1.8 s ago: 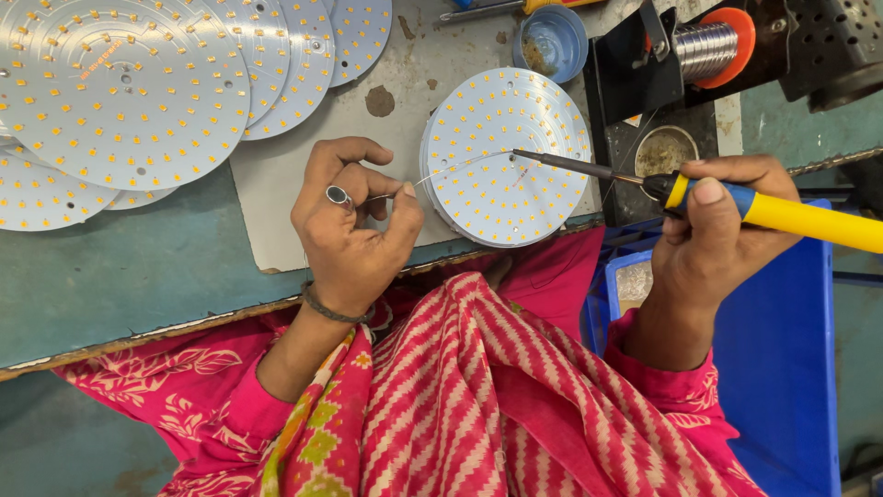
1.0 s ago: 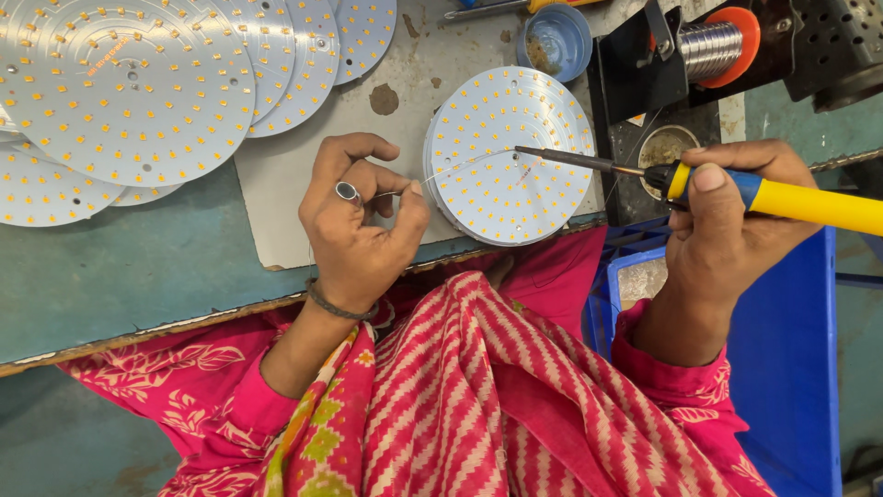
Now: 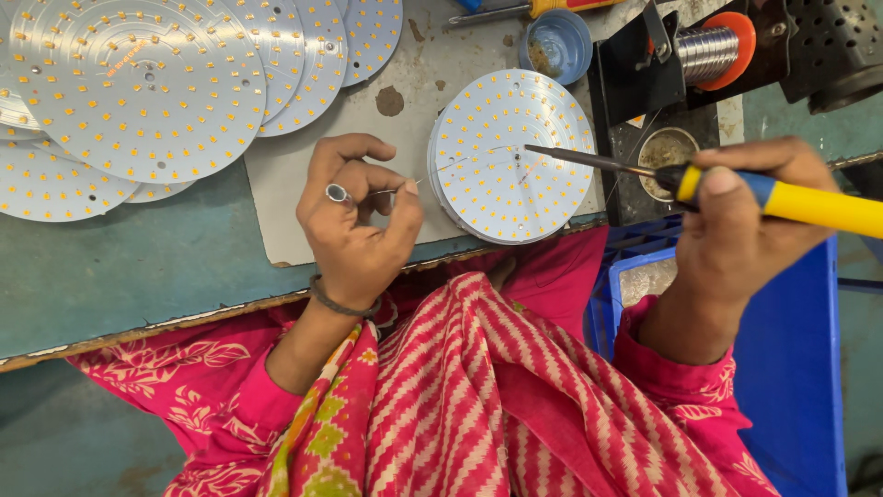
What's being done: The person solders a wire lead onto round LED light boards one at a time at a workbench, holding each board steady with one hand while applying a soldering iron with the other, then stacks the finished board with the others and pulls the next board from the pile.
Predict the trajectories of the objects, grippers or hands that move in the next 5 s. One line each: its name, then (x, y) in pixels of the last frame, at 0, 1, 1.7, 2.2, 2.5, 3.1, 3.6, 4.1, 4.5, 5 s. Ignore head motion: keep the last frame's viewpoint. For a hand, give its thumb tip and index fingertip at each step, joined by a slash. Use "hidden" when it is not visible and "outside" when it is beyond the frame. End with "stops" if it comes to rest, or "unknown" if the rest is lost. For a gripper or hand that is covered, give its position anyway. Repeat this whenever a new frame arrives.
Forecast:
yellow and blue soldering iron: (745, 191) (742, 195) (741, 195) (731, 202) (717, 222) (735, 208) (726, 218) (734, 215) (730, 215) (734, 207)
right hand: (727, 167)/(722, 167) (714, 174)/(711, 175) (709, 173)/(708, 174) (695, 177)/(695, 177) (676, 202)/(684, 197) (698, 179)/(703, 177) (694, 194)/(696, 191) (696, 194)/(700, 189) (696, 190)/(698, 187) (700, 186)/(700, 184)

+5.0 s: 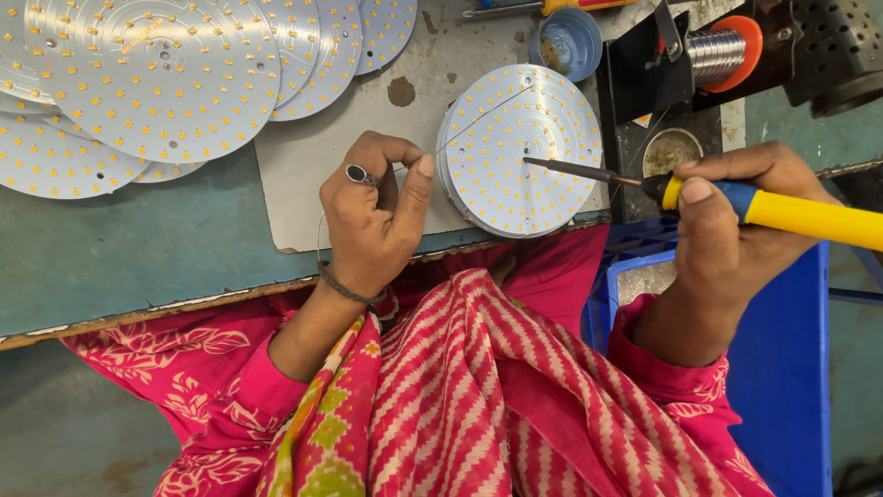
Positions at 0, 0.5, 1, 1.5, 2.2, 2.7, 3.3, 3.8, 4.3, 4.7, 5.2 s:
yellow and blue soldering iron: (733, 199) (735, 199) (749, 206) (736, 199) (737, 202) (741, 205) (733, 216) (731, 226) (723, 220) (729, 219) (736, 211)
right hand: (700, 177)/(700, 176) (702, 177)/(702, 177) (711, 179)/(714, 173) (701, 174)/(704, 172) (702, 175)/(706, 173) (705, 176)/(711, 171) (710, 193)/(704, 188) (703, 205)/(703, 195) (686, 197)/(692, 189) (694, 199)/(698, 188) (697, 194)/(701, 184)

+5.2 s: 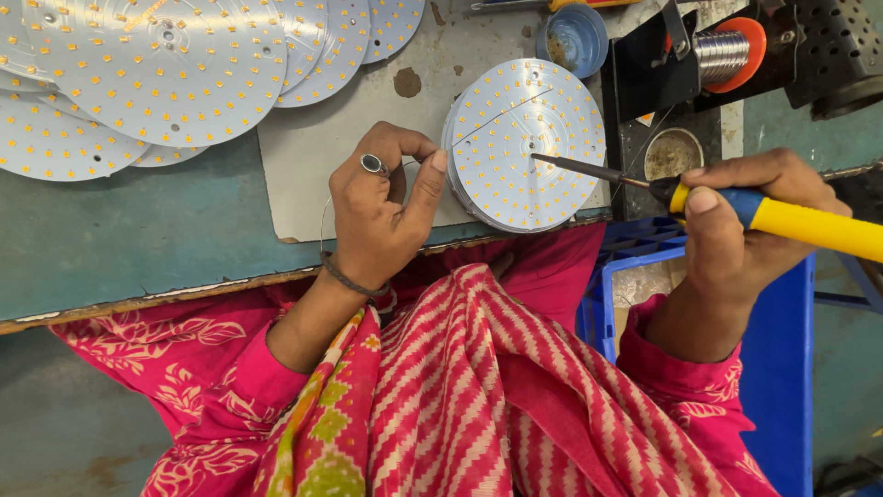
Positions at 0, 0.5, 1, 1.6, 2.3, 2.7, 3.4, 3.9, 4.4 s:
yellow and blue soldering iron: (740, 207) (759, 184) (758, 186) (876, 264) (843, 158) stops
thin solder wire: (447, 149) (448, 148) (447, 149) (436, 160) (448, 172) (423, 151) (372, 107) (385, 106) (400, 110)
red and yellow screwdriver: (556, 3) (556, 3) (556, 3) (556, 3) (556, 3) (556, 3) (556, 3) outside outside
left hand: (442, 154)/(426, 160) (443, 153)/(426, 160) (441, 155)/(427, 160) (427, 158)/(412, 159) (431, 172)/(420, 158) (330, 43)/(335, 43) (360, 98)/(354, 99) (375, 107)/(370, 96) (393, 112)/(385, 107)
right hand: (701, 191)/(703, 182) (719, 162)/(723, 163) (735, 163)/(737, 162) outside/(880, 283) (750, 182)/(767, 153) outside (488, 32)/outside outside outside

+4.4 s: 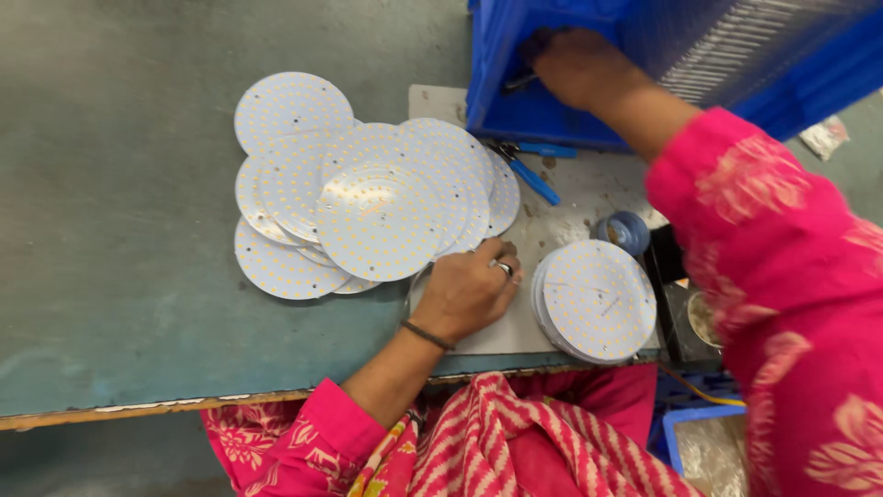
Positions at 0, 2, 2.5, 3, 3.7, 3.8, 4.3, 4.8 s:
thin solder wire: (526, 276) (548, 296) (543, 296) (544, 289) (569, 313) (569, 308) (536, 298) (542, 318)
round white LED board: (600, 300) (600, 300) (600, 300) (600, 300) (620, 309) (621, 308) (612, 301) (611, 308)
green-handled wire stripper: (531, 55) (661, 125) (661, 125) hidden hidden hidden hidden hidden
red and yellow screwdriver: (531, 77) (678, 129) (678, 129) hidden hidden hidden hidden hidden
left hand: (521, 278)/(514, 274) (545, 298)/(532, 290) (535, 300)/(539, 290) (542, 294)/(545, 283) (573, 319)/(563, 323) (576, 319)/(566, 323) (535, 301)/(527, 308) (537, 321)/(526, 325)

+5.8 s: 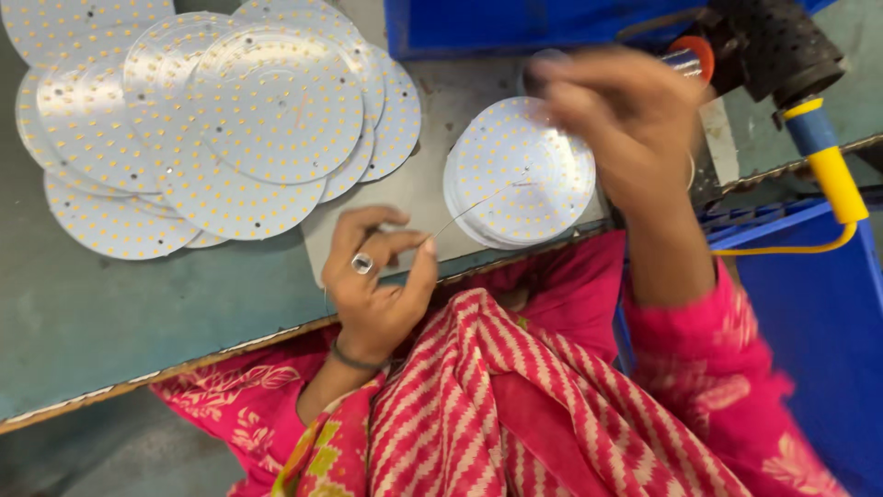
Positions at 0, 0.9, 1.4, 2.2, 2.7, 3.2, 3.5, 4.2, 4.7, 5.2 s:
yellow and blue soldering iron: (811, 131) outside (802, 198) (747, 173) (746, 173) (741, 171) (773, 173) (746, 177) (745, 175) (757, 170)
thin solder wire: (435, 235) (483, 206) (488, 196) stops
left hand: (427, 243)/(416, 239) (481, 213)/(469, 211) (483, 206)/(470, 202) (485, 201)/(471, 198) (484, 203)/(470, 199) (484, 201)/(473, 197) (482, 205)/(466, 204) stops
right hand: (550, 111)/(542, 93) outside (792, 178)/(801, 179) (711, 154)/(728, 155) (710, 155)/(730, 152) (702, 154)/(726, 148) (736, 154)/(751, 156) (709, 162)/(728, 158) (709, 159)/(723, 155) (722, 154)/(732, 158)

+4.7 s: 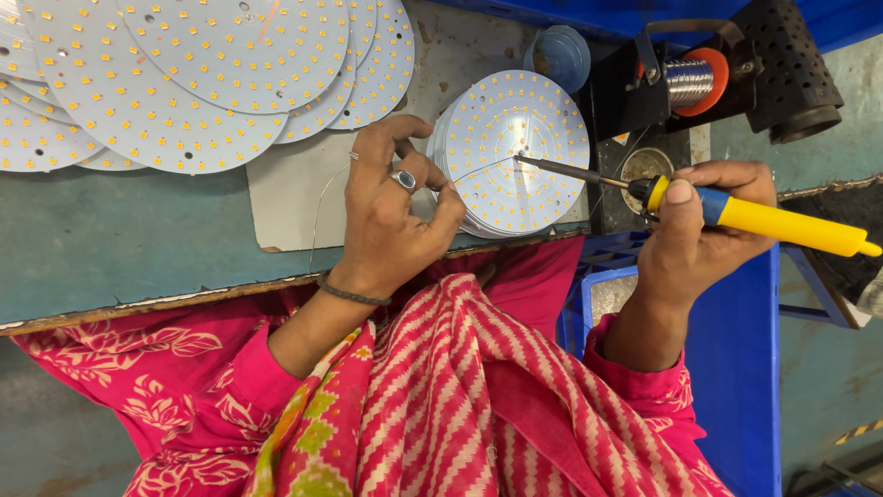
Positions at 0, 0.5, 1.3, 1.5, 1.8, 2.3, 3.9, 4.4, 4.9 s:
yellow and blue soldering iron: (709, 206) (720, 203) (715, 200) (709, 207) (707, 208) (726, 216) hidden hidden (642, 167)
thin solder wire: (454, 181) (453, 181) (456, 178) (457, 178) (457, 178) (450, 170) (451, 151) hidden hidden
round white LED board: (519, 150) (519, 150) (519, 150) (519, 150) (519, 150) (519, 150) (467, 137) outside outside
left hand: (448, 189)/(430, 186) (447, 188)/(430, 186) (450, 187)/(437, 180) (449, 187)/(436, 180) (451, 186)/(437, 180) (445, 178)/(431, 174) (446, 163)/(444, 155) (242, 65)/(252, 65) (439, 143)/(429, 131)
right hand: (681, 183)/(692, 182) (694, 181)/(699, 186) (686, 178)/(695, 182) (680, 183)/(692, 186) (677, 185)/(692, 185) (699, 193)/(704, 198) unknown

